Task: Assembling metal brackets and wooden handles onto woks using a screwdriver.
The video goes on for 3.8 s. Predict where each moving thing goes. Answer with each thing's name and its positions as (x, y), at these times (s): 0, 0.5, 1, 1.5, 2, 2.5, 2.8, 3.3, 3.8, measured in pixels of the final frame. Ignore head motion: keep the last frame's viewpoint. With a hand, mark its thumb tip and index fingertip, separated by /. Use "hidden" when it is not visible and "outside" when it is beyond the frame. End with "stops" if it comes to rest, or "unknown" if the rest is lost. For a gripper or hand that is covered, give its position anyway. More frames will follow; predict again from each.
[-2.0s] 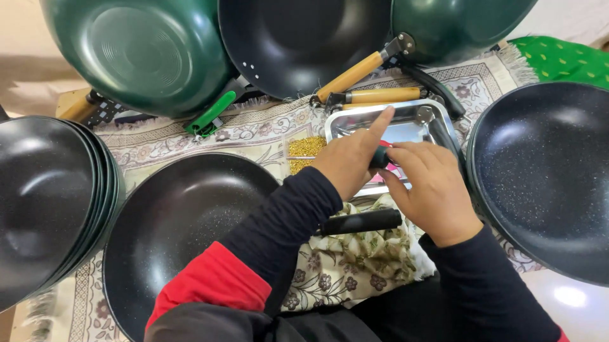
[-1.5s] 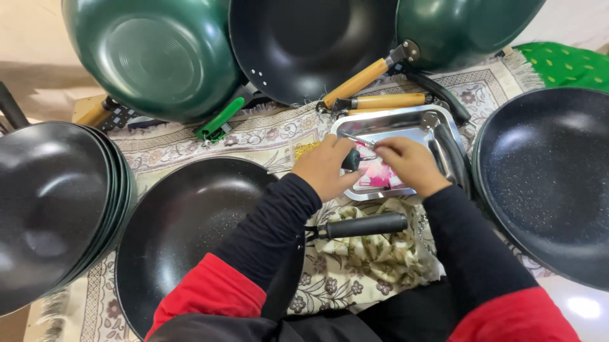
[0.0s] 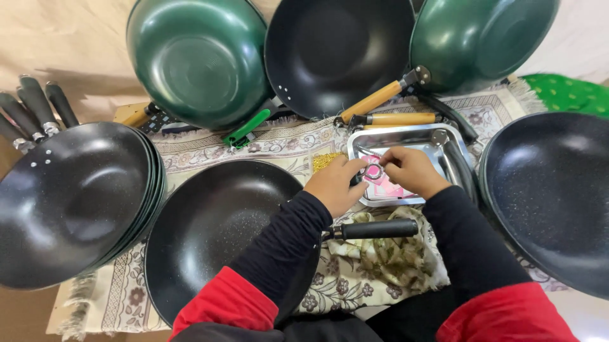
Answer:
dark green handle end cap: (356, 178) (361, 188) (326, 182) (362, 188) (349, 180) (337, 172) (343, 174) (341, 178) (339, 178)
long metal eye bolt: (350, 180) (369, 183) (382, 166) (398, 177) (345, 150) (335, 155) (342, 161) (340, 165) (337, 166)
left hand: (364, 185)/(365, 165) (373, 198)/(371, 176) (337, 189)/(336, 175) (381, 194)/(380, 183) (350, 152)/(351, 154) (337, 145)/(338, 150) (343, 149)/(341, 151) (342, 153)/(339, 153) (338, 153)/(335, 153)
right hand: (388, 168)/(382, 167) (383, 184)/(381, 180) (442, 151)/(442, 150) (430, 159)/(430, 160) (376, 195)/(378, 188) (362, 207)/(362, 202) (366, 210)/(367, 205) (369, 207)/(364, 206) (357, 212)/(359, 207)

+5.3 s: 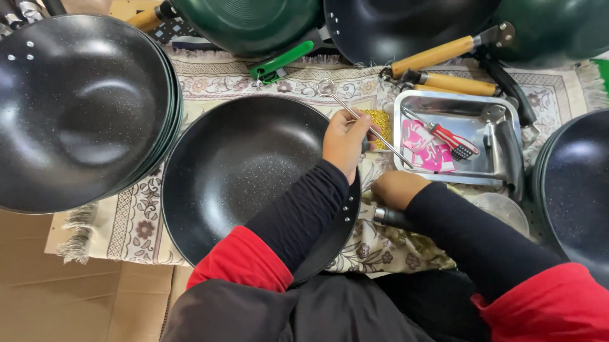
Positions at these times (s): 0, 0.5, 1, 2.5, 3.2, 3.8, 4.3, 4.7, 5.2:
dark green handle end cap: (365, 143) (363, 139) (361, 138) (391, 170) (403, 163) (384, 172) (398, 184) (382, 174) (389, 159)
long metal eye bolt: (368, 128) (367, 123) (370, 124) (399, 159) (468, 163) (445, 172) (429, 185) (437, 181) (414, 166)
left hand: (369, 116)/(363, 116) (366, 112)/(361, 111) (361, 106)/(355, 106) (396, 141)/(391, 144) (403, 174)/(402, 142) (395, 184)/(399, 158) (412, 197)/(414, 165) (398, 189)/(394, 161) (391, 174)/(371, 139)
right hand: (380, 197)/(377, 195) (383, 201)/(381, 193) (432, 166)/(435, 156) (411, 180)/(417, 178) (465, 159)/(466, 154) (437, 167)/(428, 162) (430, 189)/(423, 182) (445, 176)/(457, 159) (458, 169)/(446, 161)

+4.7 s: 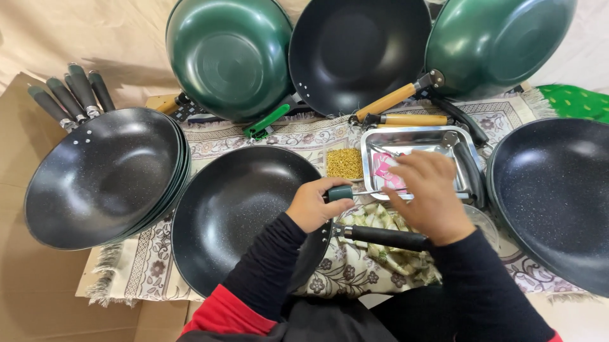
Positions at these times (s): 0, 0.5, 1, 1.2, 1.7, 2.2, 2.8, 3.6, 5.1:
dark green handle end cap: (340, 194) (339, 179) (393, 185) (452, 210) (523, 273) (486, 248) (438, 234) (419, 191) (414, 185)
long metal eye bolt: (379, 192) (364, 183) (361, 177) (419, 201) (485, 262) (453, 244) (455, 236) (439, 190) (427, 185)
black wok handle: (386, 237) (386, 237) (386, 237) (386, 237) (395, 238) (394, 232) (387, 234) (377, 199) (373, 190)
black speckled wok: (252, 224) (252, 224) (252, 224) (252, 224) (252, 224) (252, 224) (252, 224) (240, 230) (237, 234)
left hand: (353, 204)/(349, 183) (340, 189)/(325, 166) (384, 208)/(365, 159) (392, 236)/(396, 210) (396, 248)/(406, 229) (396, 241)/(409, 223) (368, 238)/(377, 222) (361, 210)/(362, 193) (405, 198)/(405, 179)
right hand: (386, 187)/(388, 171) (404, 183)/(393, 178) (417, 195)/(406, 177) (477, 219)/(464, 203) (558, 285)/(541, 270) (516, 254)/(497, 243) (461, 232)/(444, 227) (423, 203)/(426, 180) (417, 171)/(416, 173)

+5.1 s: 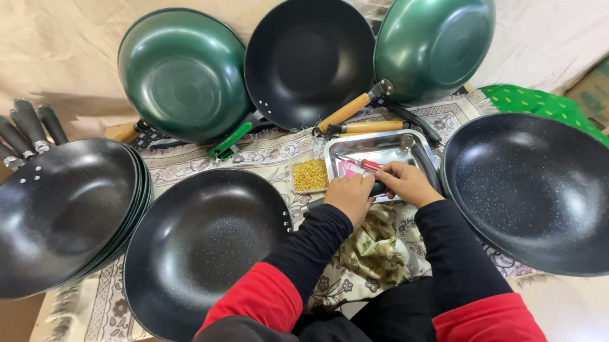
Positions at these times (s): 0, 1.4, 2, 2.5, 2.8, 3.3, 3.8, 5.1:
right hand: (378, 173)/(379, 175) (395, 168)/(394, 168) (395, 181)/(391, 164) (398, 168)/(396, 165) (395, 183)/(392, 168) (394, 173)/(393, 157) (398, 183)/(391, 169) (397, 180)/(391, 165)

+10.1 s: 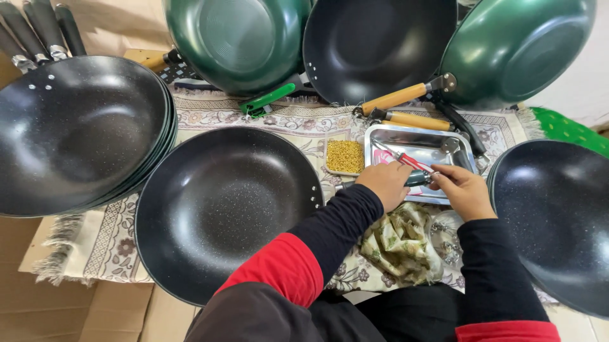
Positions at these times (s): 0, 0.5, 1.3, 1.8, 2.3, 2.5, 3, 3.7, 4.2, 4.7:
left hand: (408, 189)/(407, 170) (347, 138)/(352, 144) (374, 192)/(367, 179) (385, 196)/(407, 165) (389, 186)/(412, 164) (390, 183)/(410, 162) (391, 185)/(412, 161) (392, 184)/(412, 160) (392, 192)/(413, 171) (393, 192)/(413, 170)
right hand: (435, 176)/(433, 165) (436, 172)/(442, 167) (433, 181)/(436, 163) (430, 166)/(429, 166) (431, 169)/(429, 163) (431, 175)/(431, 155) (438, 163)/(434, 159) (436, 173)/(437, 153) (435, 161)/(432, 177) (429, 170)/(428, 171)

